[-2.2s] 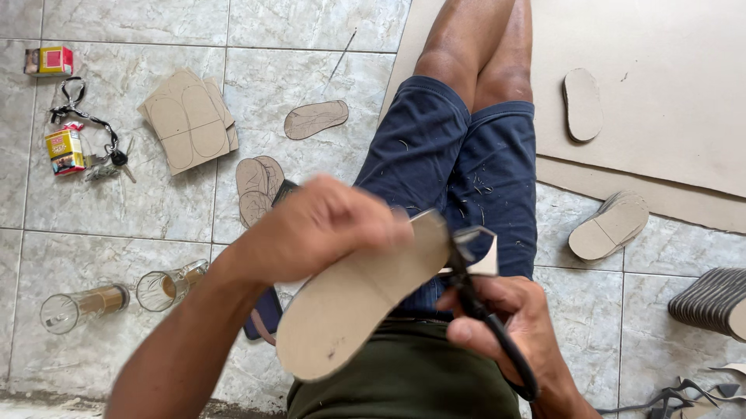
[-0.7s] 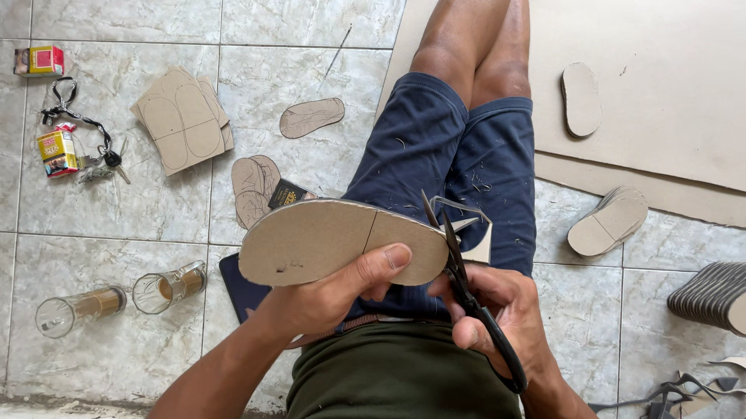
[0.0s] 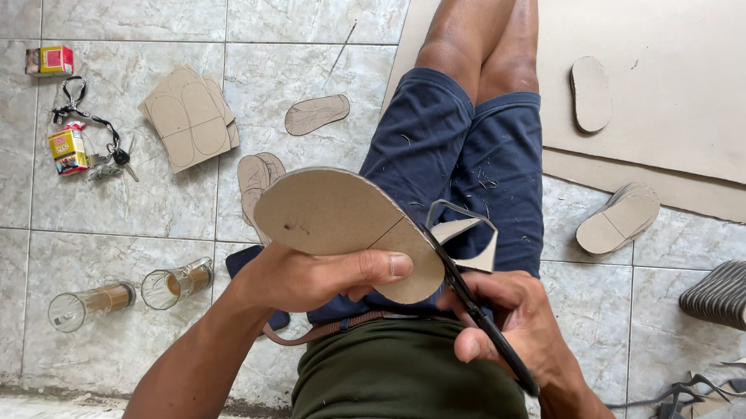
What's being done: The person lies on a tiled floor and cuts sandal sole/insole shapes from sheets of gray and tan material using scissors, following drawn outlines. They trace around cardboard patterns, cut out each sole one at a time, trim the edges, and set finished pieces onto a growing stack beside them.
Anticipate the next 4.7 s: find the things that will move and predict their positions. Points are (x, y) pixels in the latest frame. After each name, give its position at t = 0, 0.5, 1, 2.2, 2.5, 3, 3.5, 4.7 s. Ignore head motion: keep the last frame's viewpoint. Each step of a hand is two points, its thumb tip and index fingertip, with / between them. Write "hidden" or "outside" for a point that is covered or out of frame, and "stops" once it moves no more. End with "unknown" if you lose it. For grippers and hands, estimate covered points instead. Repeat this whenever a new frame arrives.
black scissors: (459, 286) (516, 265) (495, 283) (697, 307) (671, 278) (551, 242) (494, 286) (476, 293)
tan and gray sole: (350, 230) (440, 258) (452, 259) (637, 254) (658, 231) (621, 220) stops
tan and gray sole piece with traced outline: (476, 250) (433, 222) (391, 195) (439, 204) (422, 215) (481, 223) (440, 269) (414, 316)
left hand: (400, 260)/(396, 270) (410, 232)/(417, 196) (435, 254)/(454, 225) (436, 230)/(447, 185) (409, 226)/(418, 199) (447, 238)/(450, 207) (429, 219)/(444, 218) (431, 262)/(443, 265)
right hand: (461, 350)/(446, 306) (460, 304)/(464, 284) (460, 283)/(460, 258) (638, 300)/(645, 295) (653, 267)/(642, 270) (500, 268)/(489, 258) (458, 290)/(450, 254) (452, 307)/(441, 267)

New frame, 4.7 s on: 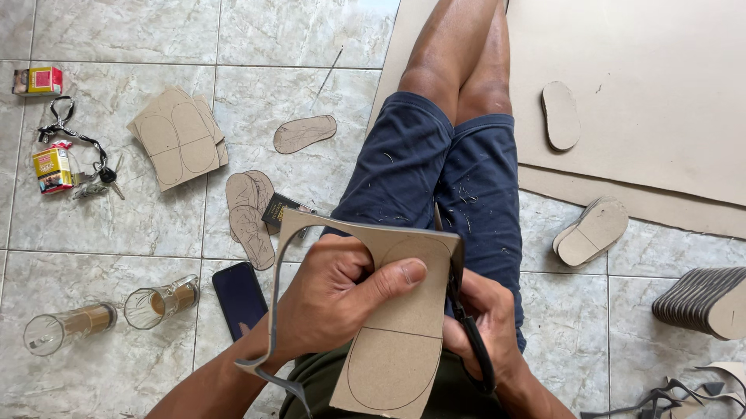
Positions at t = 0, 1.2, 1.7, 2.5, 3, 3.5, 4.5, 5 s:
black scissors: (458, 303) (453, 280) (451, 282) (446, 284) (436, 289) (443, 298) (460, 292) (452, 297)
tan and gray sole piece with traced outline: (399, 324) (346, 251) (344, 253) (348, 230) (342, 217) (374, 220) (412, 280) (403, 300)
thin gray and tan offcut strip: hidden hidden hidden hidden (453, 188) (514, 278) (517, 282) (506, 269)
left hand: (414, 271)/(426, 275) (418, 264)/(412, 242) (392, 250)/(403, 257) (394, 253)/(389, 264) (382, 256)/(373, 255) (379, 235)/(388, 251) (396, 259)/(411, 267) (393, 270)/(410, 271)
right hand: (436, 316)/(425, 278) (437, 311)/(426, 282) (441, 323)/(422, 282) (450, 327)/(424, 290) (443, 349)/(424, 308) (428, 338)/(428, 307) (424, 314)/(424, 286) (433, 317)/(422, 290)

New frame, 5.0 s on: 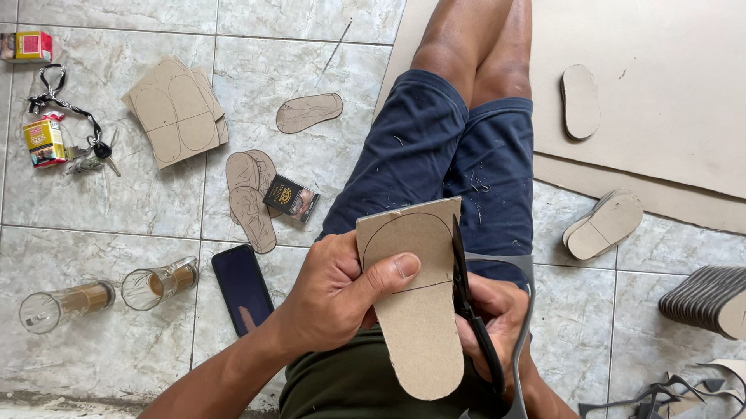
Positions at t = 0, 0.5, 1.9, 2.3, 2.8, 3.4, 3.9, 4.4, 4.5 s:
black scissors: (462, 291) (465, 288) (460, 286) (458, 286) (452, 284) (446, 286) (448, 293) (468, 271) (483, 260)
tan and gray sole piece with traced outline: (415, 297) (411, 313) (357, 253) (350, 250) (346, 249) (347, 243) (354, 243) (371, 248) (421, 248)
thin gray and tan offcut strip: (527, 268) (531, 262) (536, 249) (539, 246) (567, 237) (555, 240) (556, 236) (549, 259) (537, 269)
left hand: (404, 265)/(422, 265) (412, 276)/(431, 275) (394, 253)/(407, 249) (393, 254)/(401, 248) (389, 263)/(395, 261) (389, 272)/(388, 268) (380, 273)/(376, 278) (396, 237)/(406, 195) (405, 236)/(400, 182)
right hand: (441, 311)/(430, 282) (443, 314)/(430, 281) (451, 324)/(432, 284) (455, 331)/(437, 295) (461, 338)/(445, 309) (452, 347)/(435, 310) (445, 355)/(446, 319) (446, 323)/(431, 291) (437, 301)/(431, 268)

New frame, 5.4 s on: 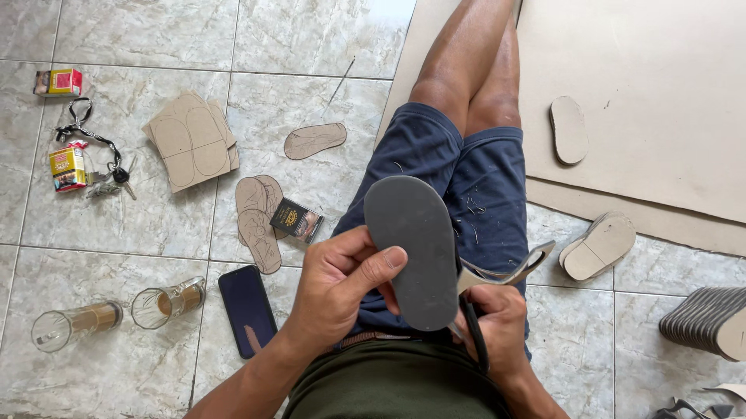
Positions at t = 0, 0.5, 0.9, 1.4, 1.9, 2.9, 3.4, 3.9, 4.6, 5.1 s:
black scissors: (464, 305) (495, 250) (469, 246) (467, 250) (471, 301) (515, 291) (591, 302) (559, 243) (472, 244) (443, 245)
tan and gray sole piece with traced outline: (414, 250) (419, 254) (430, 253) (438, 275) (427, 289) (450, 287) (599, 251) stops
thin gray and tan offcut strip: (530, 261) (516, 227) (525, 216) (525, 216) (525, 216) (525, 216) (525, 216) (713, 238) hidden hidden
left hand: (393, 254)/(409, 249) (397, 282)/(404, 238) (416, 278)/(426, 255) (423, 262)/(434, 231) (419, 274)/(433, 248) (450, 282)/(457, 241) (442, 231)/(438, 190) (594, 297)/(592, 297) (346, 220)/(354, 211) (269, 287)/(231, 258)
right hand: (447, 296)/(459, 312) (463, 293)/(443, 279) (462, 268)/(430, 279) (457, 294)/(429, 284) (440, 314)/(453, 284) (481, 311)/(491, 304) (574, 287)/(566, 295) (533, 246)/(525, 261) (446, 270)/(456, 244) (424, 269)/(436, 246)

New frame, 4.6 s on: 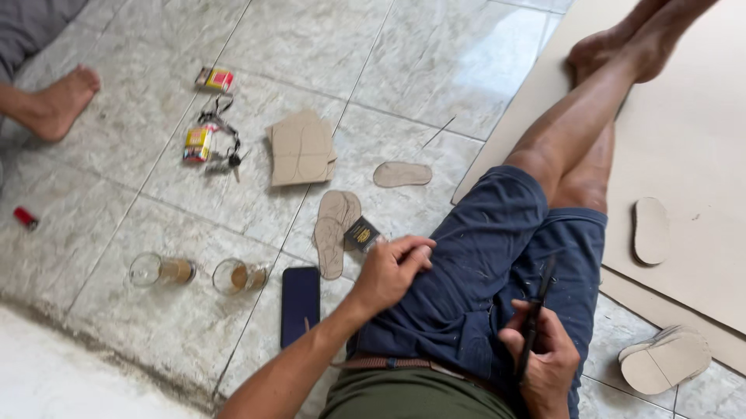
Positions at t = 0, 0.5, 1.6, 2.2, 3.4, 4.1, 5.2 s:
black scissors: (536, 308) (506, 301) (504, 302) (503, 299) (513, 296) (524, 313) (505, 325)
tan sheet with two sole outlines: (300, 149) (300, 149) (300, 149) (300, 149) (375, 162) (465, 183) (489, 215)
left hand: (426, 250)/(433, 244) (326, 291)/(303, 255) (325, 226)/(314, 208) (323, 276)/(309, 253) (404, 189)/(371, 139) (473, 224)/(477, 236) (486, 271)/(481, 284)
right hand: (504, 326)/(518, 304) (482, 318)/(498, 301) (483, 318)/(497, 301) (482, 317)/(495, 303) (490, 311)/(494, 299) (523, 335)/(501, 335) (474, 353)/(490, 351)

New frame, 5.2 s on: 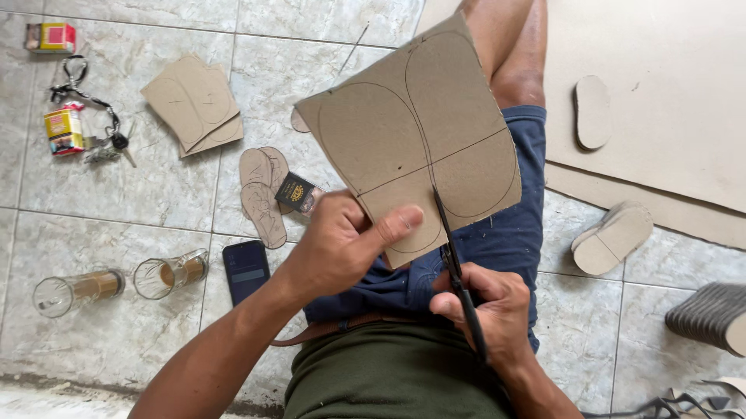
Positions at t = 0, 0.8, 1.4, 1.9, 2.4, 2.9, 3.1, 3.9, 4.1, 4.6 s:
black scissors: (452, 258) (459, 266) (458, 263) (475, 274) (470, 279) (465, 283) (463, 279) (462, 282) (452, 279) (469, 270)
tan sheet with two sole outlines: (414, 142) (424, 182) (424, 195) (451, 217) (451, 235) (448, 256) (440, 263) (414, 294) (381, 282) (388, 255)
left hand: (412, 215)/(414, 229) (415, 240)/(425, 255) (410, 225)/(416, 231) (411, 218)/(420, 245) (414, 232)/(424, 248) (418, 243)/(424, 256) (419, 250)/(427, 261) (419, 273)/(416, 290) (416, 259)/(397, 279) (425, 251)/(441, 261)
right hand: (425, 298)/(443, 287) (432, 287)/(438, 277) (447, 298)/(443, 285) (443, 288)/(443, 263) (439, 298)/(448, 280) (447, 296)/(451, 287) (440, 303)/(448, 291) (447, 315)/(448, 290) (441, 321)/(448, 305) (457, 312)/(448, 271)

